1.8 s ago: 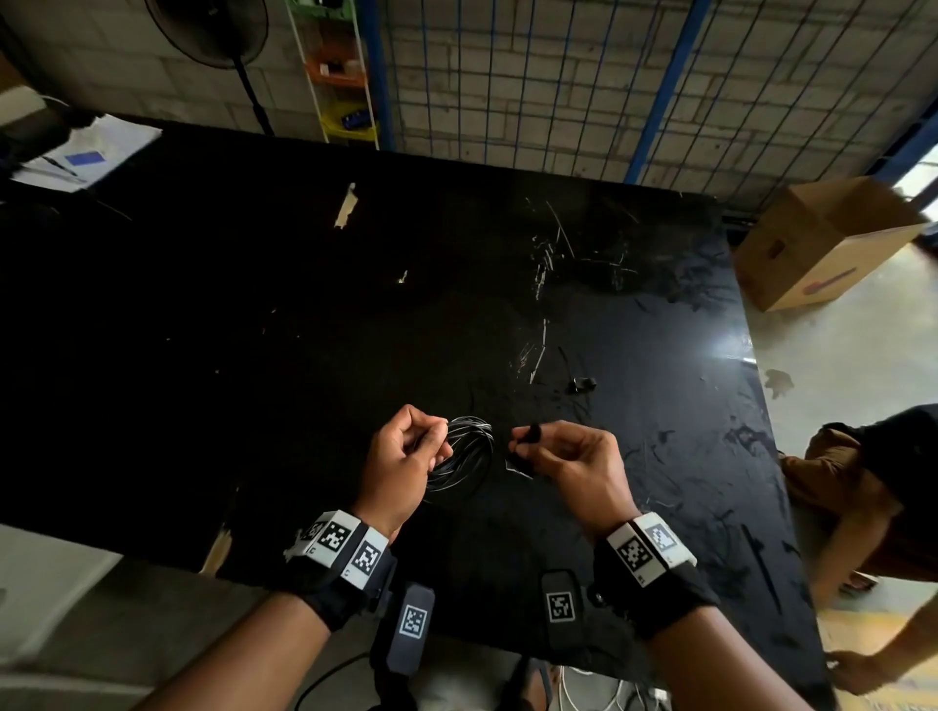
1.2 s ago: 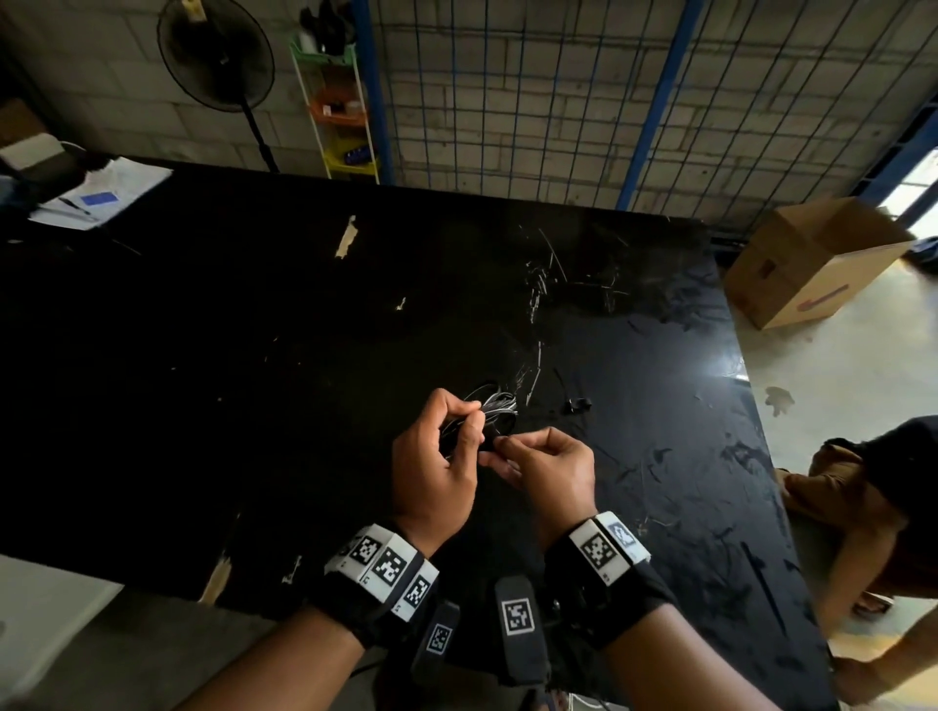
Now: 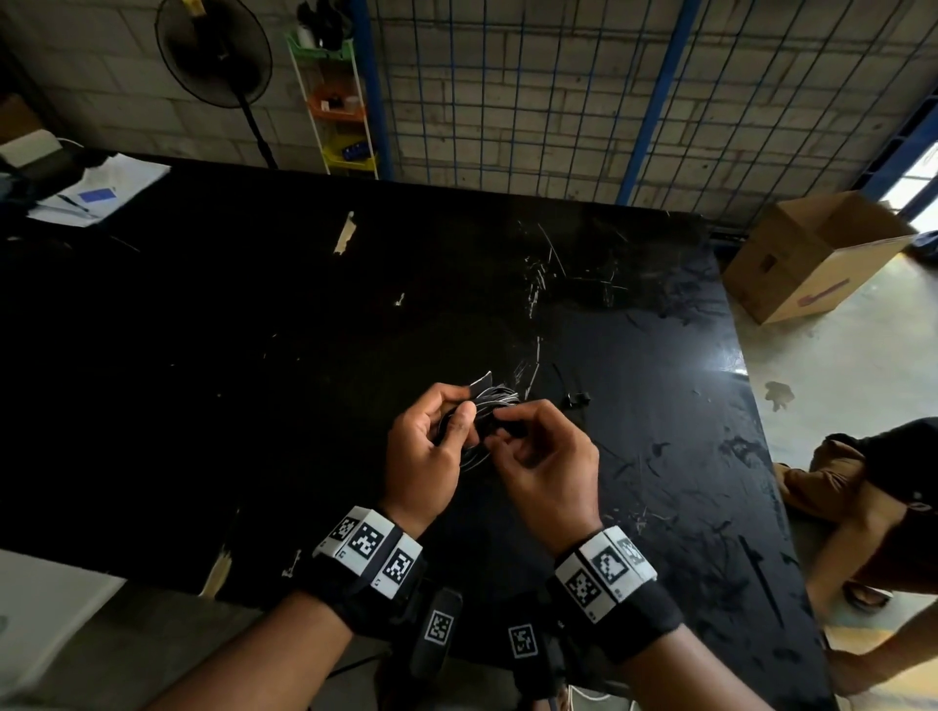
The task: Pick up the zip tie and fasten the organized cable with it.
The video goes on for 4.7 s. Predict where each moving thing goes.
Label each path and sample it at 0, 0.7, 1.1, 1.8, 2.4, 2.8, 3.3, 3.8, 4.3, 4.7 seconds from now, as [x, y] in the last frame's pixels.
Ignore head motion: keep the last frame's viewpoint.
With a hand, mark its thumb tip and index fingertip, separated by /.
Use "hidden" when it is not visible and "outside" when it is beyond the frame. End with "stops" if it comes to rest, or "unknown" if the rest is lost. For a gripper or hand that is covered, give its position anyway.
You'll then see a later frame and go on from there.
coiled black cable: [488, 421] [479, 478] [482, 483] [492, 393] [509, 436] [505, 453] [504, 471] [501, 447] [484, 452] [479, 451]
black strap tie: [482, 388] [494, 447] [500, 457] [462, 353] [475, 414] [483, 454] [494, 503] [483, 470] [475, 473] [471, 475]
black strap tie: [576, 400] [576, 400] [576, 400] [576, 400] [576, 400] [576, 400] [576, 400] [576, 400] [569, 408] [562, 415]
left hand: [465, 403]/[475, 402] [480, 448]/[485, 456] [485, 459]/[488, 461] [448, 382]/[460, 386] [480, 412]/[478, 367] [493, 410]/[500, 403] [491, 433]/[508, 433] [484, 418]/[493, 416] [471, 427]/[477, 425] [461, 429]/[471, 421]
right hand: [494, 439]/[499, 419] [508, 454]/[509, 445] [503, 469]/[521, 445] [495, 429]/[491, 402] [523, 426]/[514, 426] [523, 432]/[525, 403] [532, 450]/[531, 431] [575, 428]/[572, 429] [573, 396]/[571, 397] [587, 417]/[589, 409]

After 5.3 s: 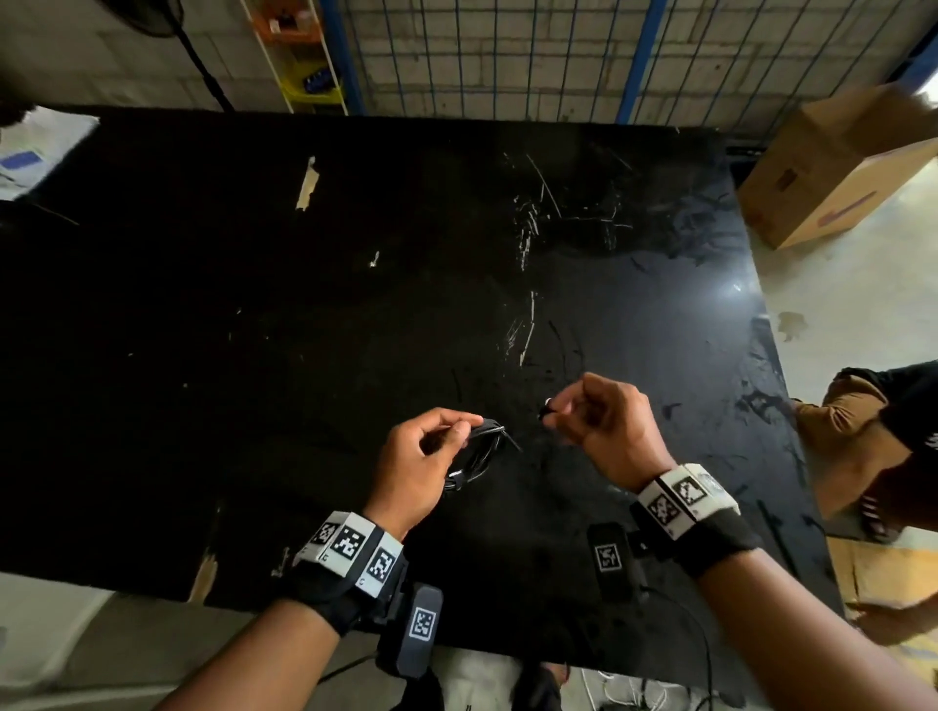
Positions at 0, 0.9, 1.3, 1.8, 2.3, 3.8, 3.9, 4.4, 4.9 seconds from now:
coiled black cable: [475, 452] [485, 515] [474, 468] [492, 432] [487, 385] [505, 403] [504, 409] [503, 452] [511, 449]
black strap tie: [547, 410] [497, 497] [515, 460] [516, 425] [528, 414] [508, 368] [511, 372] [518, 425] [538, 416]
left hand: [462, 426]/[479, 422] [486, 459]/[487, 483] [462, 424]/[467, 451] [499, 409]/[496, 422] [471, 362]/[483, 346] [478, 377]/[489, 366] [479, 381]/[490, 370] [497, 425]/[504, 413] [508, 414]/[508, 391]
right hand: [552, 420]/[560, 416] [500, 491]/[509, 488] [528, 466]/[543, 460] [523, 427]/[533, 421] [544, 418]/[545, 414] [529, 418]/[524, 405] [530, 415]/[528, 405] [539, 426]/[537, 425] [547, 420]/[555, 416]

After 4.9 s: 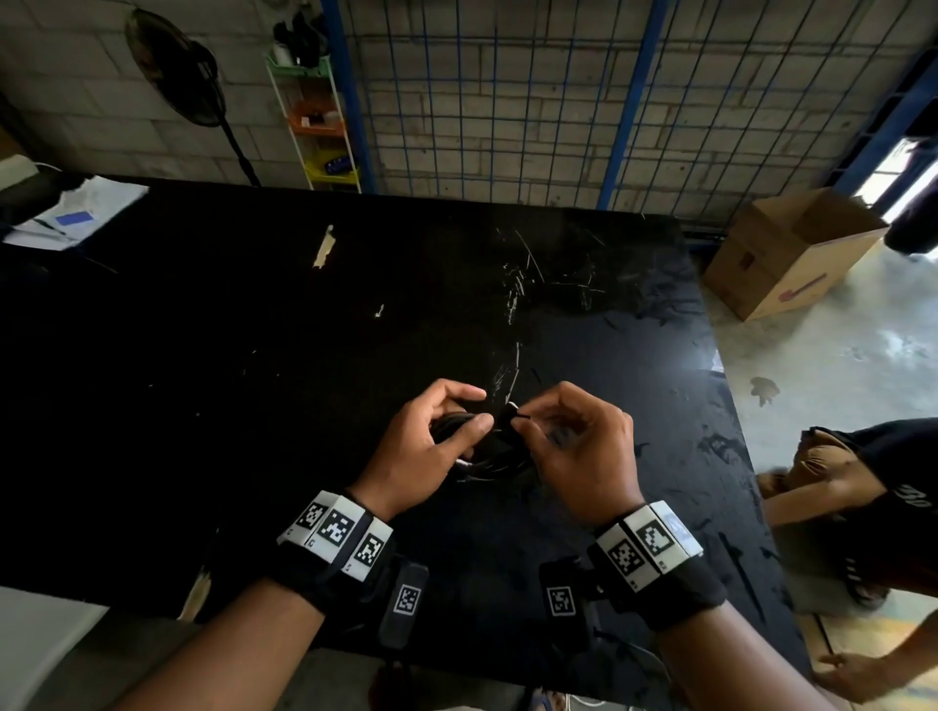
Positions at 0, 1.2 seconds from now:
coiled black cable: [488, 447] [503, 461]
black strap tie: [509, 416] [532, 466]
left hand: [487, 419]/[487, 402] [470, 468]/[474, 458]
right hand: [518, 424]/[523, 420] [533, 468]/[539, 462]

